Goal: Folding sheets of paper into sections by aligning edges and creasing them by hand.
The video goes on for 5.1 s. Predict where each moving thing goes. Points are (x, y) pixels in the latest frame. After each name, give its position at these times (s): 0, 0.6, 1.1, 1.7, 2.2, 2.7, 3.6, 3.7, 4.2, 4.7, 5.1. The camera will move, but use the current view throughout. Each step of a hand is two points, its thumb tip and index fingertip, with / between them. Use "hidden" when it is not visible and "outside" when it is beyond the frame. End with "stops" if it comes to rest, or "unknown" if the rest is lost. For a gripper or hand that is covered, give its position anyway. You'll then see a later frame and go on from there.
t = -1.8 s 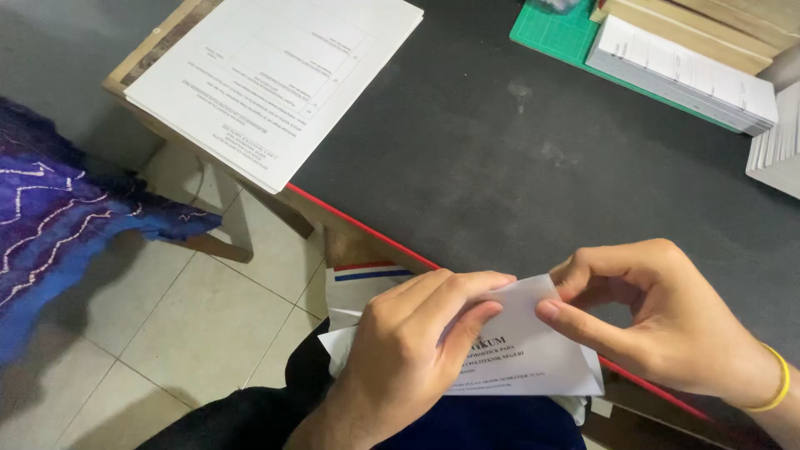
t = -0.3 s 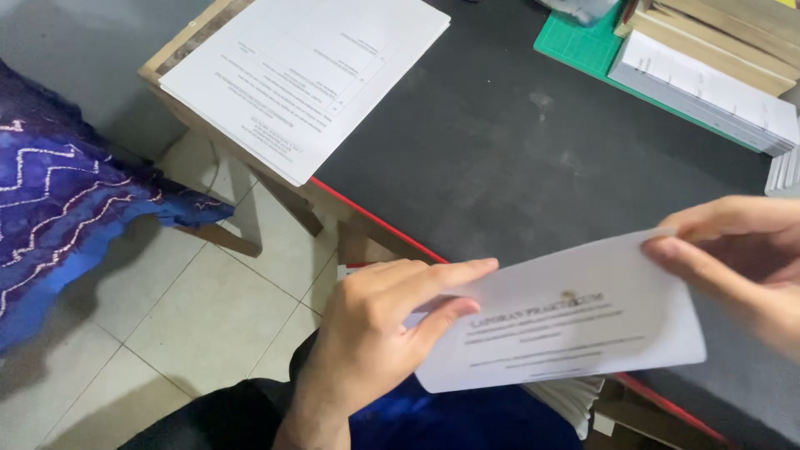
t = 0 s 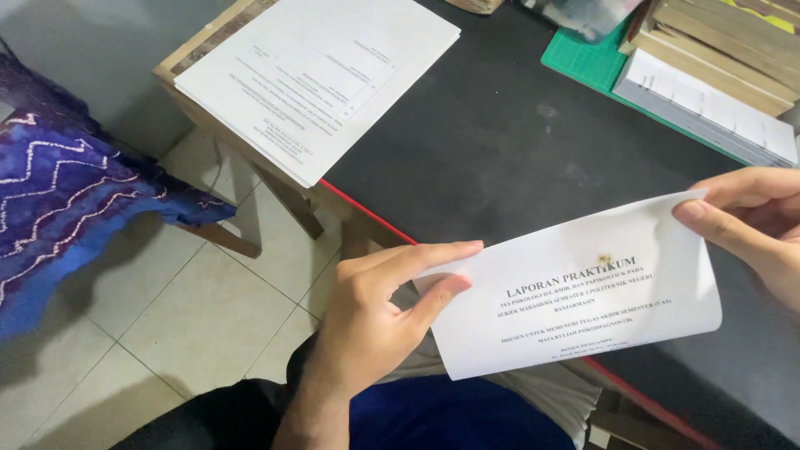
white printed report cover sheet: (572, 292) (580, 285) (614, 265) (626, 193) (623, 192) (622, 193) (627, 198) (625, 198) (614, 196) stops
left hand: (467, 280)/(475, 251) (467, 275)/(470, 238) (509, 225)/(524, 196) (561, 127)/(598, 122) (581, 140)/(573, 151) (578, 152)/(579, 153) (601, 189)/(588, 182) (599, 201)/(585, 181) (582, 238)/(589, 176) (579, 241)/(588, 177) (546, 237)/(593, 171)
right hand: (681, 210)/(680, 202) (685, 202)/(687, 198) (698, 193)/(703, 197) (709, 176)/(698, 169) (718, 196)/(674, 183) (715, 213)/(666, 193) (611, 203)/(710, 214) (605, 207)/(702, 213) (592, 235)/(683, 208) (585, 247)/(681, 211) (581, 244)/(675, 212)

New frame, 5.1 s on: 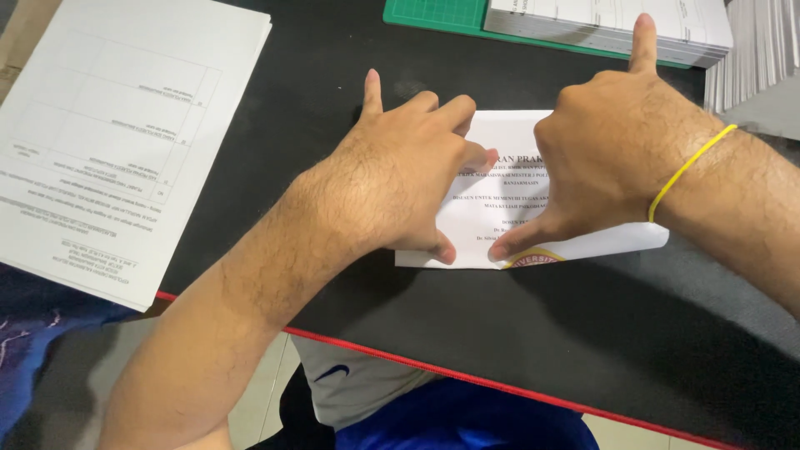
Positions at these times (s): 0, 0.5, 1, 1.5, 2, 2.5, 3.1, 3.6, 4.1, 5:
white printed report cover sheet: (515, 189) (517, 191) (513, 193) (524, 192) (525, 192) (523, 192) (524, 190) (515, 173) (517, 162) (516, 165)
left hand: (452, 265)/(486, 159) (405, 277)/(493, 159) (401, 276)/(493, 155) (403, 278)/(498, 157) (405, 277)/(497, 154) (405, 277)/(490, 157) (406, 276)/(494, 155) (546, 227)/(507, 132) (558, 212)/(560, 106) (501, 220)/(552, 121)
right hand: (490, 265)/(595, 181) (474, 263)/(576, 181) (534, 279)/(604, 176) (590, 288)/(618, 172) (518, 243)/(641, 191) (458, 259)/(579, 192) (520, 196)/(640, 178) (591, 241)/(582, 162) (577, 237)/(574, 148) (565, 249)/(573, 157)

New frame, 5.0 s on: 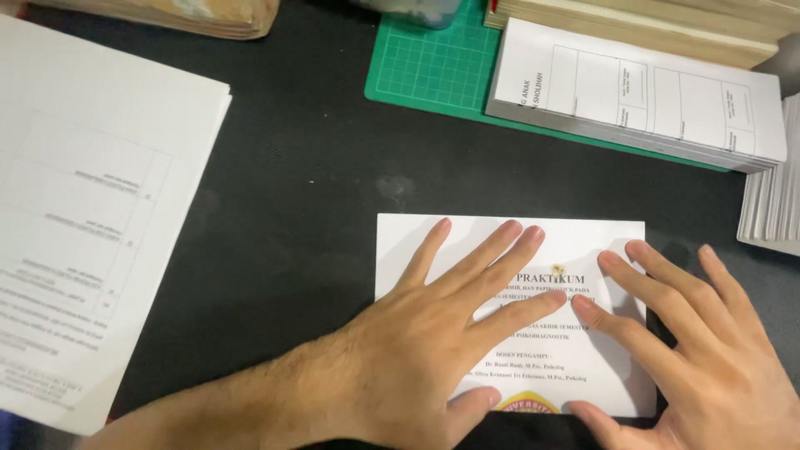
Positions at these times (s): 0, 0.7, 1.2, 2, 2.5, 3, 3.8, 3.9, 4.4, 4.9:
white printed report cover sheet: (514, 312) (504, 322) (506, 327) (512, 319) (509, 315) (512, 313) (503, 356) (505, 354) (510, 330) (522, 354)
left hand: (491, 406)/(560, 295) (477, 358)/(550, 324) (468, 417)/(547, 322) (446, 423)/(562, 326) (409, 430)/(563, 316) (389, 426)/(477, 258) outside/(459, 278) outside/(466, 274) (376, 441)/(476, 259) (460, 399)/(391, 254)
right hand: (566, 409)/(582, 304) (511, 370)/(588, 332) (511, 396)/(611, 337) (583, 410)/(581, 296) (656, 422)/(577, 309) (650, 396)/(589, 302) (444, 419)/(513, 347) (461, 420)/(520, 354) (654, 433)/(741, 422) (625, 374)/(643, 289)

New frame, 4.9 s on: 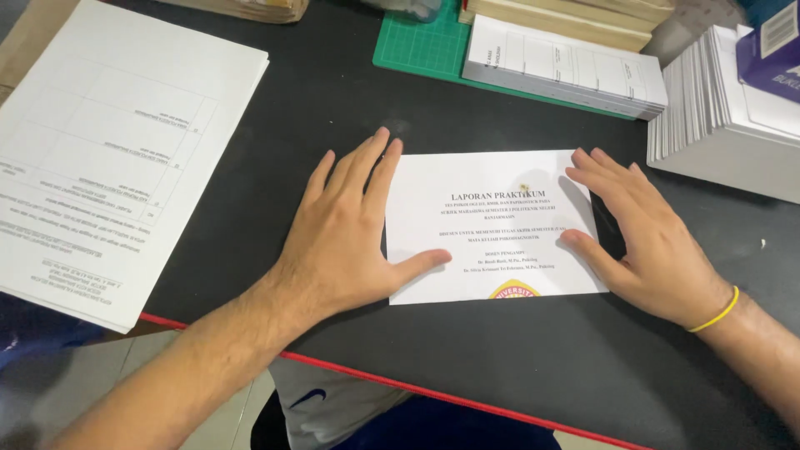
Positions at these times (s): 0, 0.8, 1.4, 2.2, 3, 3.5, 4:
white printed report cover sheet: (492, 225) (493, 220) (505, 221) (506, 206) (417, 217) (401, 236) (417, 260)
left hand: (448, 262)/(396, 142) (431, 238)/(426, 169) (408, 180)/(426, 130) (510, 304)/(533, 235) (467, 258)/(465, 249) (451, 290)/(434, 267) (437, 315)/(430, 297)
right hand: (568, 241)/(572, 174) (562, 227)/(585, 178) (599, 203)/(610, 194) (648, 220)/(618, 209) (475, 274)/(474, 259) (425, 275)/(429, 265) (416, 296)/(424, 285)

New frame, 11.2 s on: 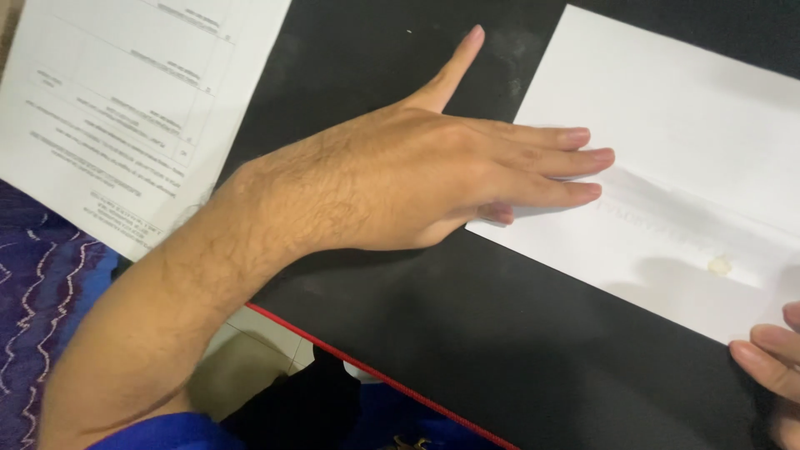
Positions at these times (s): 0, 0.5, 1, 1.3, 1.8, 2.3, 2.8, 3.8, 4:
white printed report cover sheet: (675, 190) (689, 205) (695, 198) (705, 192) (717, 194) (711, 185) (694, 190) (659, 172) (680, 183)
left hand: (490, 206)/(597, 198) (510, 215)/(583, 175) (505, 245)/(594, 142) (515, 242)/(612, 151) (532, 240)/(614, 163) (517, 236)/(609, 160) (503, 230)/(590, 153) (459, 199)/(576, 142) (421, 209)/(570, 143)

